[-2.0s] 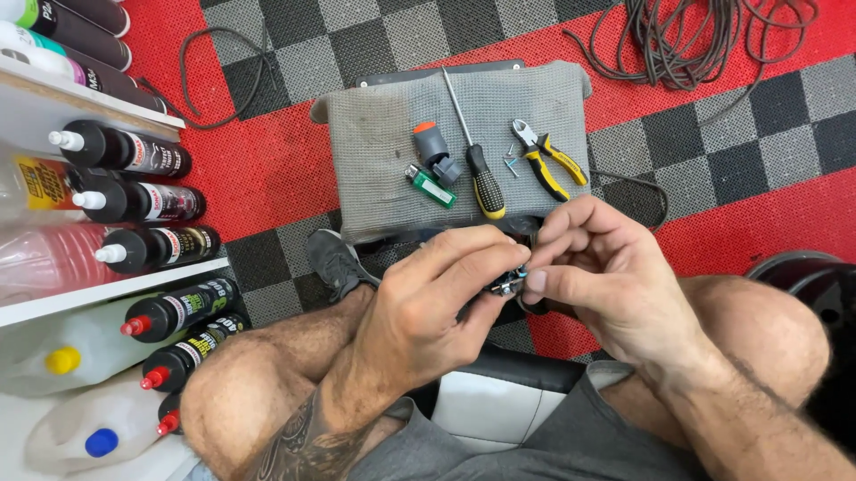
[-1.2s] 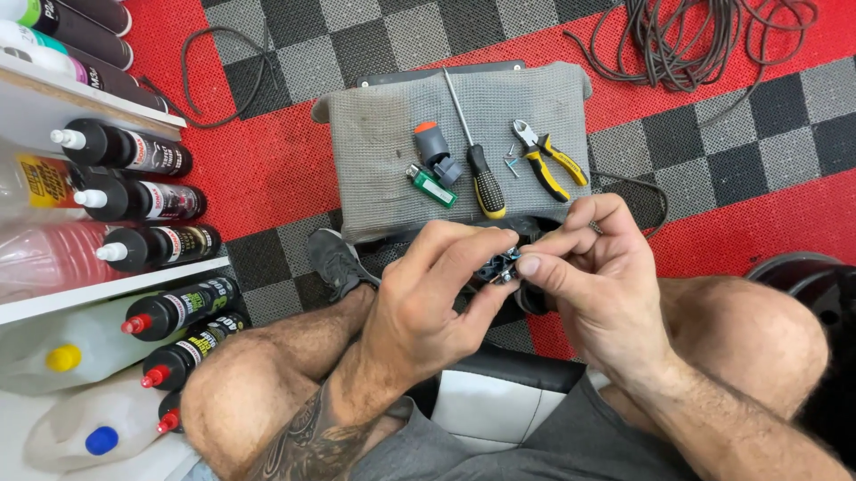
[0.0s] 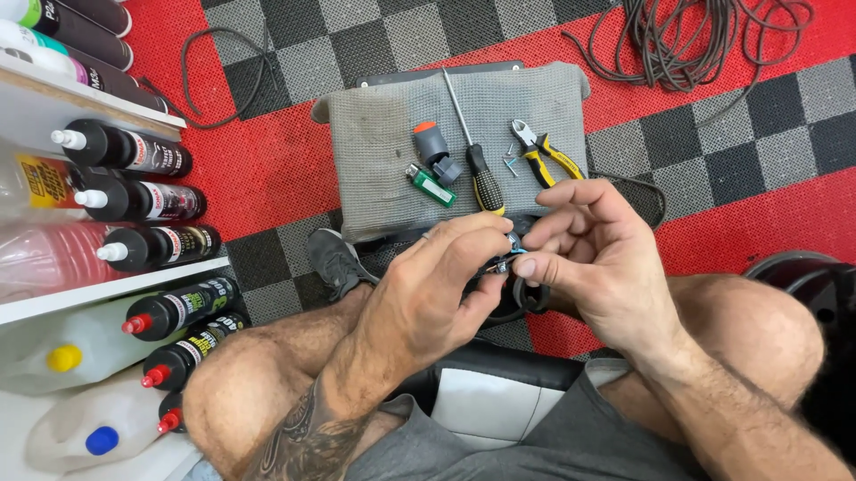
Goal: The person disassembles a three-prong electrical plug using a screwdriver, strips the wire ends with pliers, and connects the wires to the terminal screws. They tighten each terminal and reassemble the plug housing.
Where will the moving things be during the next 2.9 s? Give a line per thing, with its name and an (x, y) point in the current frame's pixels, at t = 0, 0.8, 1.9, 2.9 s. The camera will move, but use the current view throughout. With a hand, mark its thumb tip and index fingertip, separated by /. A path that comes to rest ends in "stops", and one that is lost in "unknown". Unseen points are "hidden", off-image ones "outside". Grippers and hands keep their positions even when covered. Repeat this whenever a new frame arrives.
black electrical plug insert with metal prongs: (502, 261) (501, 270) (497, 237) (492, 261)
dark gray power cable: (527, 303) (530, 303) (525, 301) (550, 316)
left hand: (487, 269)/(502, 243) (497, 273)/(513, 242) (498, 253)/(495, 218) (519, 288)/(494, 241)
right hand: (522, 268)/(546, 203) (525, 262)/(526, 271) (519, 248)/(529, 249) (516, 276)/(514, 277)

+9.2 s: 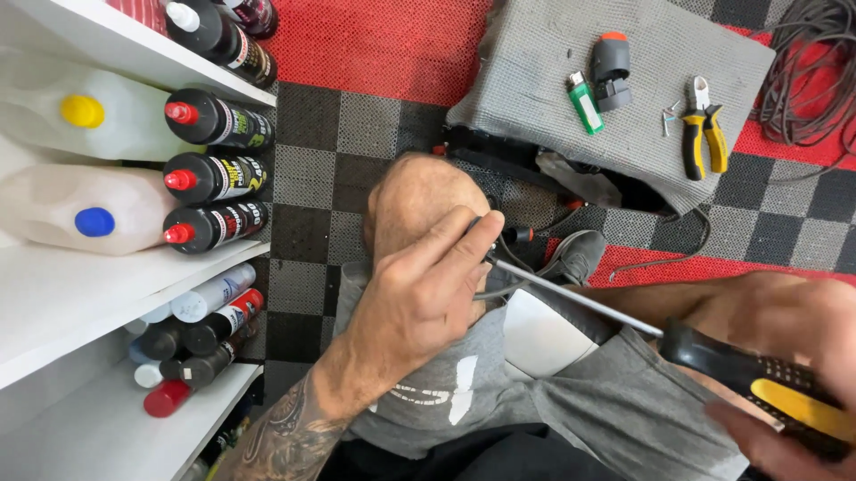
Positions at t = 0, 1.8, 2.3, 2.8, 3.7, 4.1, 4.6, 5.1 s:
black electrical plug insert with metal prongs: (487, 250) (476, 261) (475, 259) (479, 280) (463, 279) (467, 283) (461, 287) (458, 289)
black and yellow screwdriver: (675, 339) hidden (602, 414) (640, 411) (611, 409) (600, 413) (599, 409) (584, 420)
dark gray power cable: (504, 290) (518, 262) (533, 267) (524, 251) (518, 259) (522, 259) (520, 262) (525, 266)
left hand: (479, 262)/(495, 215) (458, 272)/(505, 256) (450, 245)/(493, 250) (471, 248)/(489, 249) (451, 236)/(477, 257) (456, 245)/(479, 263) (448, 245)/(473, 264) (444, 250)/(468, 269)

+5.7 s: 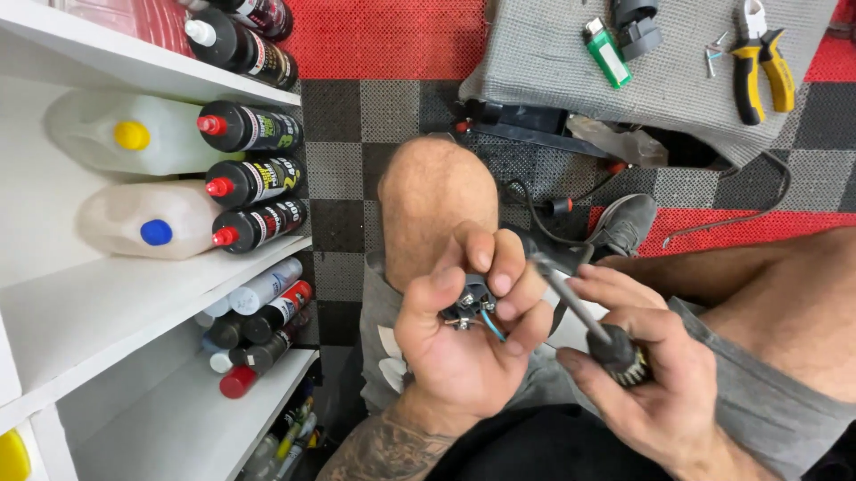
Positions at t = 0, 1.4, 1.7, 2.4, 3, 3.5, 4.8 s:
black and yellow screwdriver: (605, 341) (666, 411) (673, 407) (641, 399) (643, 380) (637, 380) (624, 380)
dark gray power cable: (542, 230) (532, 250) (522, 241) (523, 247) (525, 250) (526, 252) (542, 241)
left hand: (458, 271)/(480, 275) (458, 280)/(492, 288) (483, 274)/(503, 284) (456, 267)/(482, 283) (452, 267)/(477, 281) (462, 265)/(485, 285) (460, 262)/(466, 271)
right hand: (569, 362)/(603, 328) (683, 451)/(707, 402) (697, 431)/(730, 412) (724, 463)/(734, 416) outside/(804, 389) (740, 436)/(741, 371) (638, 410)/(662, 387)

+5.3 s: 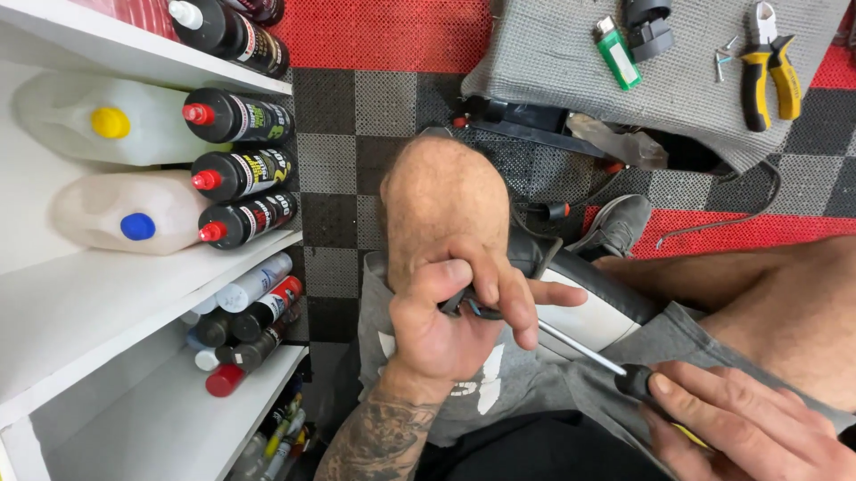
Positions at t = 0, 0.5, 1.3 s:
black electrical plug insert with metal prongs: (457, 302) (456, 300) (438, 301)
dark gray power cable: (547, 258) (559, 238) (539, 229)
left hand: (466, 275)/(487, 303) (464, 262)/(475, 303) (453, 268)/(456, 305)
right hand: (640, 402)/(659, 373) (644, 407)/(658, 372) (661, 418)/(634, 359)

